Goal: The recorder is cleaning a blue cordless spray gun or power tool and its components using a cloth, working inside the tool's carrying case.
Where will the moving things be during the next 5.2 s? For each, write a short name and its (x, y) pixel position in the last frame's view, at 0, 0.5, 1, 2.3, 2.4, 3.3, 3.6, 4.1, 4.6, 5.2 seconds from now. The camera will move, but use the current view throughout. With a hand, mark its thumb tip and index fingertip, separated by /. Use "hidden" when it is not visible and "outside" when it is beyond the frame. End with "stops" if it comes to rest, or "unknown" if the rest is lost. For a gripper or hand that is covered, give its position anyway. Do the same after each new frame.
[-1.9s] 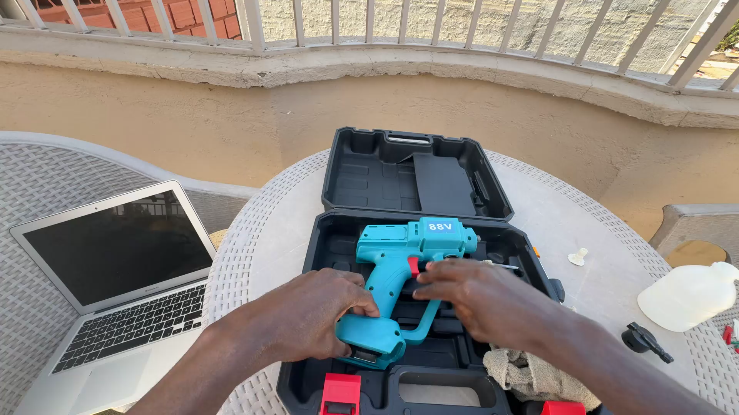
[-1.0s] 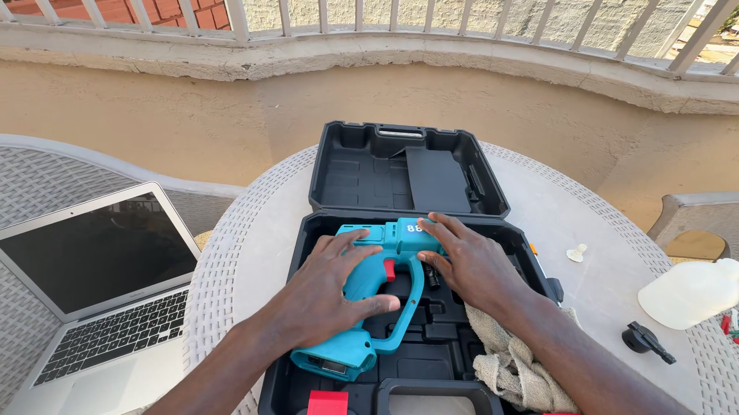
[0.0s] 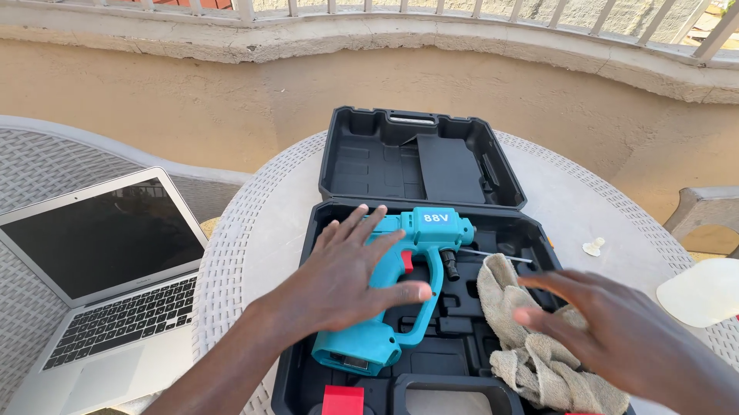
blue cordless spray gun: (393, 277) (393, 258) (395, 263) (371, 264) (376, 264) (378, 267) stops
beige cleaning cloth: (537, 344) (538, 312) (536, 321) (647, 353) (620, 352) (468, 311) (489, 285) (479, 268) (462, 274) (453, 278)
left hand: (423, 295)/(397, 234) (392, 285)/(410, 229) (398, 295)/(408, 238) (363, 297)/(367, 208) (380, 288)/(371, 208) (392, 271)/(381, 208) stops
right hand: (516, 314)/(528, 286) (565, 305)/(568, 304) (632, 308)/(621, 298) (699, 312)/(695, 302) (638, 322)/(648, 297) (449, 273)/(436, 258) (449, 213)/(446, 201) (429, 238)/(420, 218) (406, 246)/(389, 229) (390, 244)/(384, 238)

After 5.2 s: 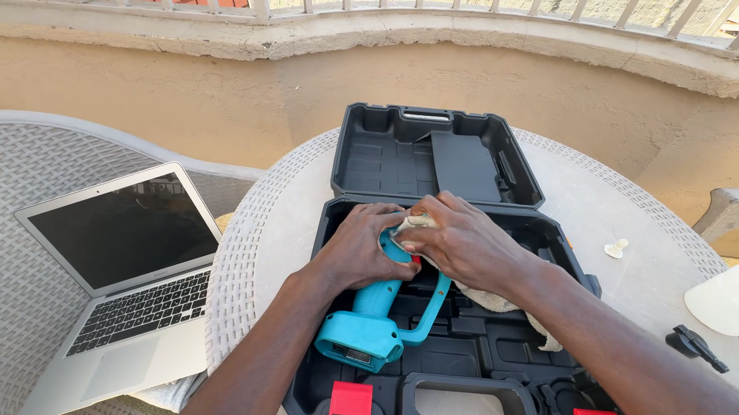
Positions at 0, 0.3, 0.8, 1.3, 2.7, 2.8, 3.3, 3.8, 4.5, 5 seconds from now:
beige cleaning cloth: (479, 288) (479, 289) (484, 287) (508, 271) (484, 256) (466, 284) (511, 263) (493, 268) (510, 281) (525, 278)
left hand: (412, 278)/(403, 217) (415, 279)/(394, 190) (415, 269)/(405, 204) (418, 280)/(401, 205) (416, 275)/(393, 202) (416, 274)/(396, 203) stops
right hand: (412, 251)/(406, 245) (413, 248)/(408, 244) (427, 246)/(414, 235) (426, 248)/(428, 227) (421, 211)/(424, 204) (434, 223)/(424, 215) (477, 203)/(472, 197) (468, 201)/(466, 192) (496, 236)/(486, 224) (541, 243)/(541, 226)

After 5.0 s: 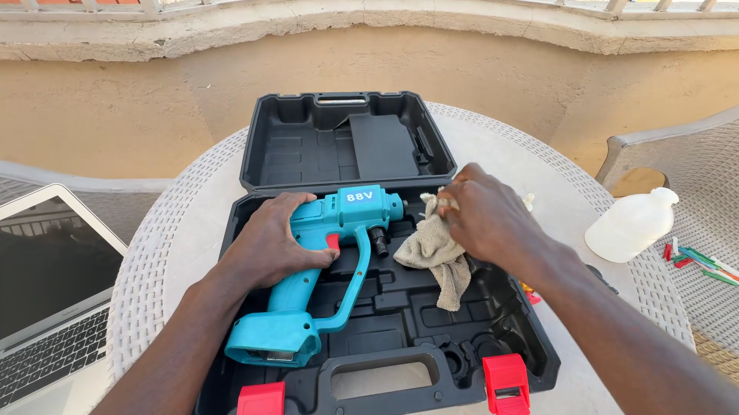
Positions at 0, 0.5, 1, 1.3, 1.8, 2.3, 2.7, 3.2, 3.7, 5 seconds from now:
beige cleaning cloth: (436, 250) (426, 254) (429, 233) (407, 252) (411, 245) (402, 242) (409, 220) (404, 240) (358, 265) (366, 333)
left hand: (331, 262)/(307, 198) (332, 264)/(308, 201) (307, 195)/(287, 182) (331, 235)/(312, 206) (325, 233)/(311, 204) (327, 234)/(309, 193) (321, 237)/(305, 196) (292, 227)/(294, 184) (305, 224)/(298, 189) (321, 236)/(309, 201)
right hand: (445, 214)/(446, 198) (420, 227)/(406, 213) (405, 176)/(411, 165) (337, 212)/(328, 207) (348, 213)/(343, 210) (339, 191)/(337, 198) (314, 205)/(321, 203) (301, 241)/(305, 206) (290, 297)/(279, 293) (346, 323)/(326, 321)

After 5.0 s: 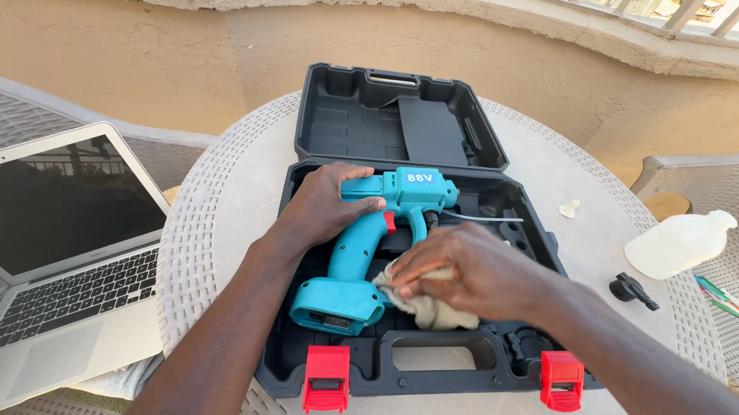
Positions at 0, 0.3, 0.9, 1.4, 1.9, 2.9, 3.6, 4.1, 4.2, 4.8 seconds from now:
beige cleaning cloth: (432, 304) (446, 285) (438, 298) (449, 280) (443, 300) (447, 265) (447, 261) (472, 278) (475, 276) (463, 265)
right hand: (413, 292)/(391, 288) (435, 250)/(408, 236) (419, 289)/(389, 263) (428, 265)/(399, 236) (424, 297)/(392, 273) (439, 234)/(425, 206) (442, 243)/(430, 211) (488, 263)/(449, 229) (482, 248)/(448, 216) (455, 232)/(459, 196)

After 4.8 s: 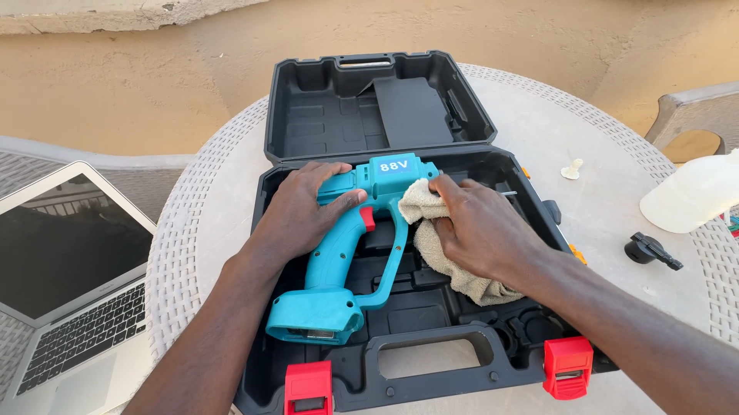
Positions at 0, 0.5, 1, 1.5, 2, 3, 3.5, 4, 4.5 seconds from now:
beige cleaning cloth: (453, 256) (469, 259) (468, 267) (475, 266) (472, 267) (469, 255) (464, 268) (467, 271) (479, 261)
right hand: (440, 222)/(440, 183) (433, 218)/(436, 192) (434, 227)/(421, 216) (436, 244)/(439, 224) (426, 243)/(428, 222) (436, 206)/(445, 174) (423, 223)/(436, 215) (423, 238)/(422, 224) (442, 216)/(447, 206)

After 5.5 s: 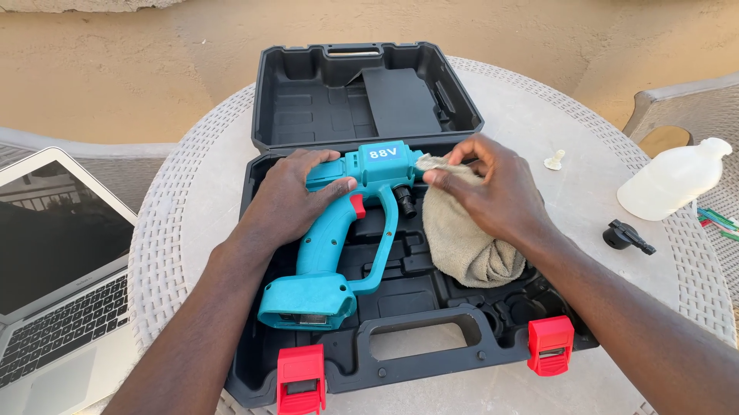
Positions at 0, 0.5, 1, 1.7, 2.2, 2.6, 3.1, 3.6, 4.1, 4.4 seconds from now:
beige cleaning cloth: (465, 231) (459, 250) (455, 252) (455, 251) (456, 252) (456, 251) (458, 246) (400, 210) (406, 243) (383, 228)
left hand: (353, 185)/(334, 157) (354, 185)/(337, 156) (354, 185)/(334, 157) (355, 186)/(335, 159) (355, 186)/(334, 157) (355, 185)/(335, 158) (344, 165)/(337, 156) (332, 162)/(328, 158) (336, 162)/(329, 160) (344, 170)/(330, 163)
right hand: (429, 178)/(449, 170) (429, 209)/(422, 200) (424, 210)/(420, 195) (420, 210)/(421, 196) (421, 211)/(423, 193) (421, 210)/(422, 195) (418, 190)/(414, 177) (339, 222)/(333, 209) (332, 224)/(319, 215) (332, 246)/(314, 245)

